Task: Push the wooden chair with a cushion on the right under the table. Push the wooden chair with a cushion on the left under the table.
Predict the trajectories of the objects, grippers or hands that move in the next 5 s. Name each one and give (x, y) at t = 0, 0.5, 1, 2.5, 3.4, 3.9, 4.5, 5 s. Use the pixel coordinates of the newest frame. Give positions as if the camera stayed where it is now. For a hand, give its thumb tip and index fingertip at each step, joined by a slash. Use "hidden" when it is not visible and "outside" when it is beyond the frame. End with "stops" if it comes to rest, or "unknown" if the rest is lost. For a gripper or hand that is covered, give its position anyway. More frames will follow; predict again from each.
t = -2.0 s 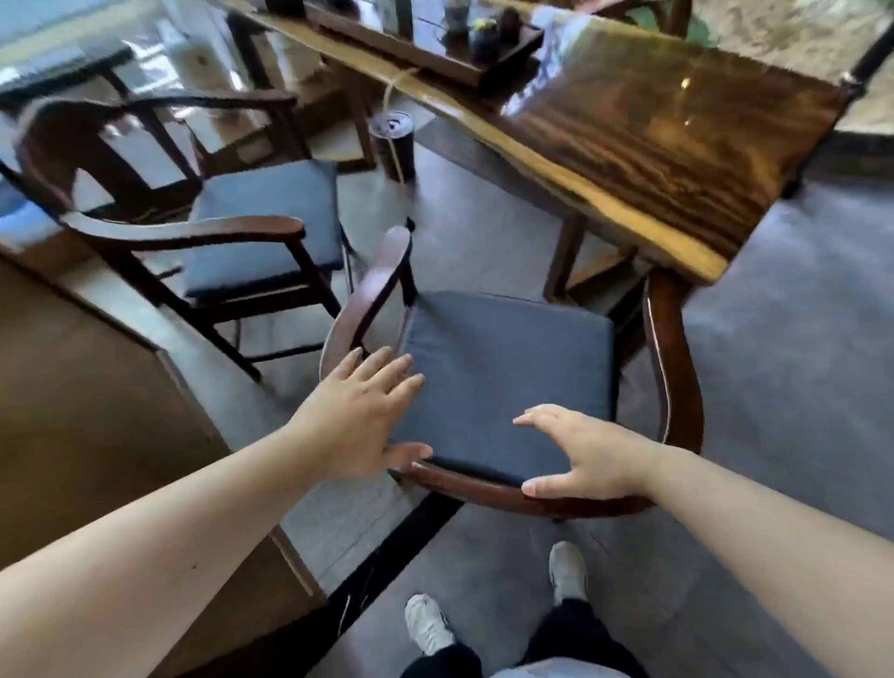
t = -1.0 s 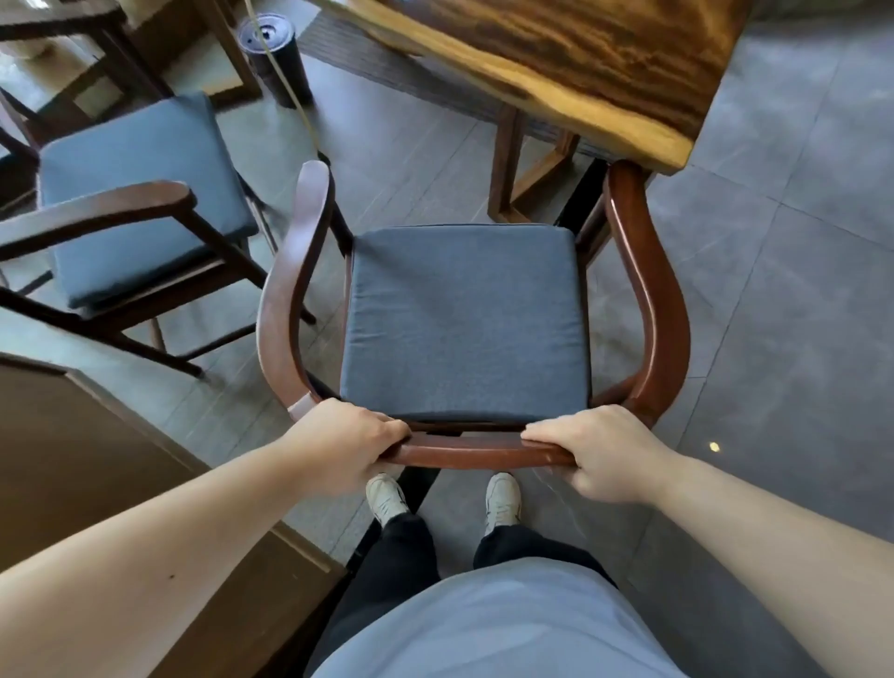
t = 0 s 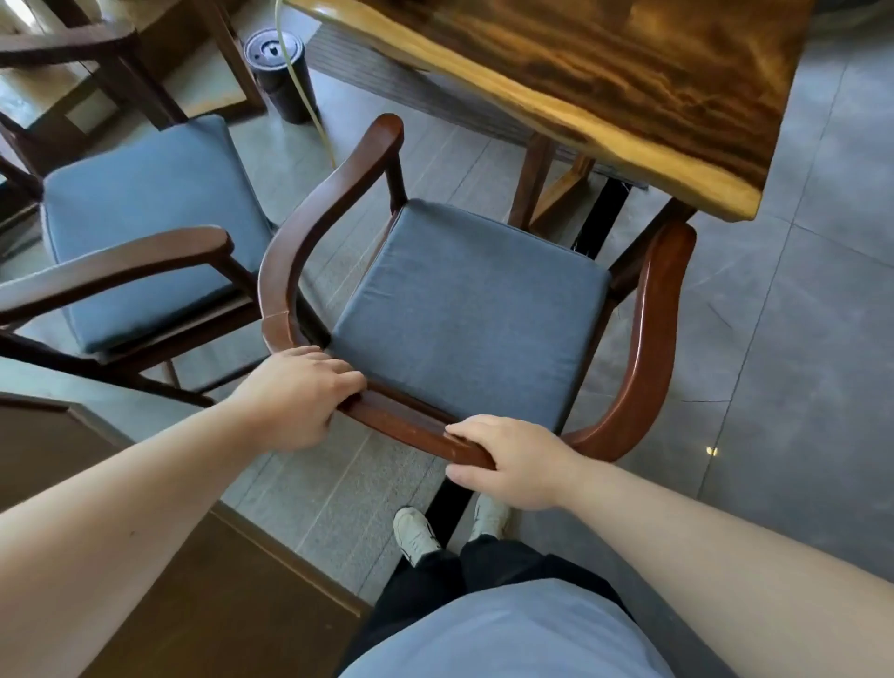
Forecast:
wooden armchair with blue cushion: (472, 319) (491, 318) (501, 307) (451, 240) (180, 133) stops
left hand: (334, 406)/(360, 397) (443, 462)/(435, 452) (496, 457)/(483, 440) (337, 300)/(335, 300) (247, 329)/(235, 267) (69, 342)/(25, 280) (34, 310)/(2, 250) (29, 310)/(28, 286)
right hand: (449, 463)/(446, 439) (534, 428)/(578, 453) (583, 403)/(610, 422) (437, 367)/(443, 362) (318, 342)/(295, 257) (168, 294)/(107, 223) (117, 289)/(51, 237) (128, 283)/(115, 259)

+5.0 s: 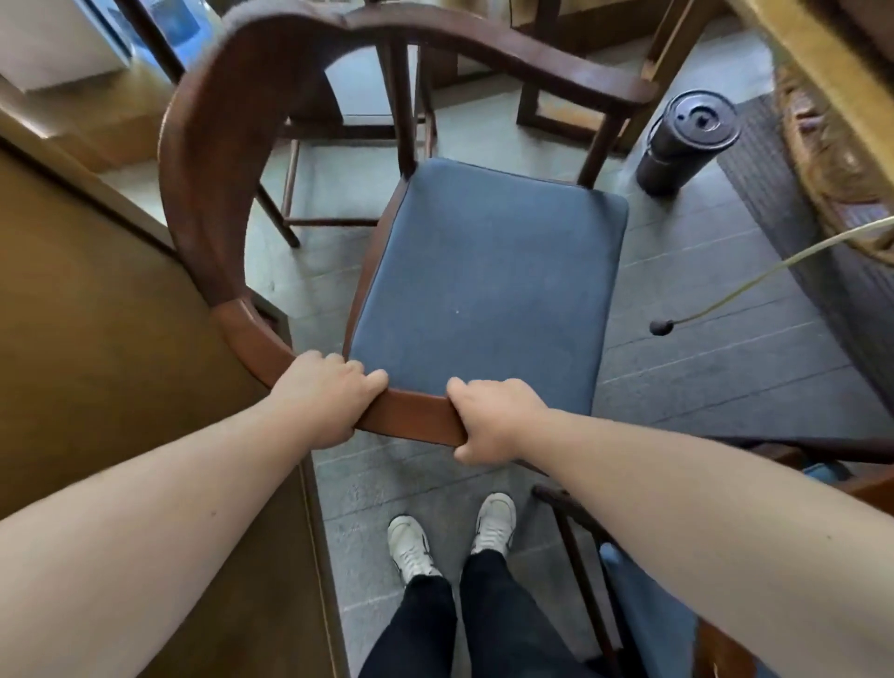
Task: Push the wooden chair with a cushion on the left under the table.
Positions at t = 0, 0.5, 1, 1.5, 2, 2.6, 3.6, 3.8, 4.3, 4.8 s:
wooden armchair with blue cushion: (492, 291) (544, 300) (554, 298) (546, 298) (584, 308) (581, 307) (599, 290) (601, 289) (615, 295) (620, 296)
left hand: (354, 415)/(370, 383) (524, 476)/(526, 434) (376, 439)/(417, 356) (313, 289)/(317, 298) (428, 381)/(437, 382) (381, 302)/(423, 289) (403, 198)/(423, 191) (414, 198)/(422, 189) (453, 237)/(460, 216) (441, 249)/(472, 224)
right hand: (457, 445)/(466, 406) (628, 459)/(618, 421) (481, 494)/(487, 416) (382, 449)/(404, 434) (534, 517)/(533, 495) (426, 416)/(454, 383) (453, 358)/(478, 346) (489, 390)/(494, 372) (558, 431)/(553, 395) (527, 398)/(563, 363)

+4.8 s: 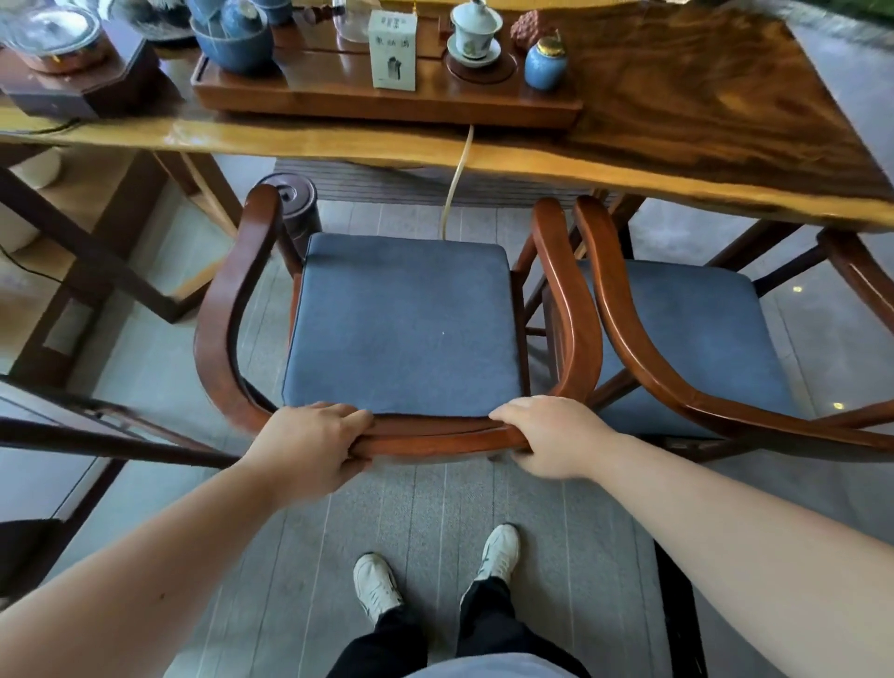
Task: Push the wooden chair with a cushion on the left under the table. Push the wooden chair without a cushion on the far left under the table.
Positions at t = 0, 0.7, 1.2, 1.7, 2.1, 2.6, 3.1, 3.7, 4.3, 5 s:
wooden armchair with blue cushion: (405, 326) (387, 300) stops
wooden chair without cushion: (49, 482) (49, 482) (49, 482) (49, 482) outside outside outside outside outside outside
left hand: (361, 473)/(356, 437) (136, 497)/(87, 441) outside outside outside outside outside outside outside outside
right hand: (510, 452)/(490, 413) (270, 461)/(224, 392) (58, 451)/outside outside outside outside outside outside outside outside

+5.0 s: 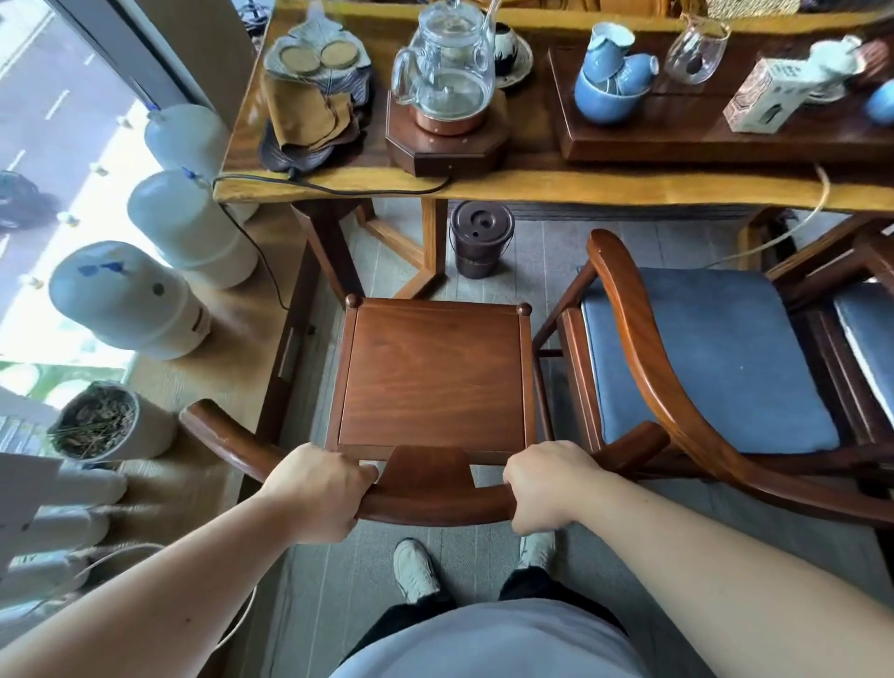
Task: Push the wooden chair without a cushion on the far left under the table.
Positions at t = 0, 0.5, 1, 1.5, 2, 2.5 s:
wooden chair without cushion: (436, 377) (455, 374) (461, 387) (464, 386) (457, 378) (465, 362)
left hand: (348, 496)/(357, 486) (379, 479)/(386, 476) (399, 509)/(408, 499) (410, 508)/(416, 498) (392, 488)/(400, 481) (409, 462)/(415, 454)
right hand: (526, 518)/(527, 506) (551, 510)/(558, 496) (574, 533)/(573, 517) (584, 526)/(583, 513) (568, 508)/(564, 498) (575, 482)/(579, 467)

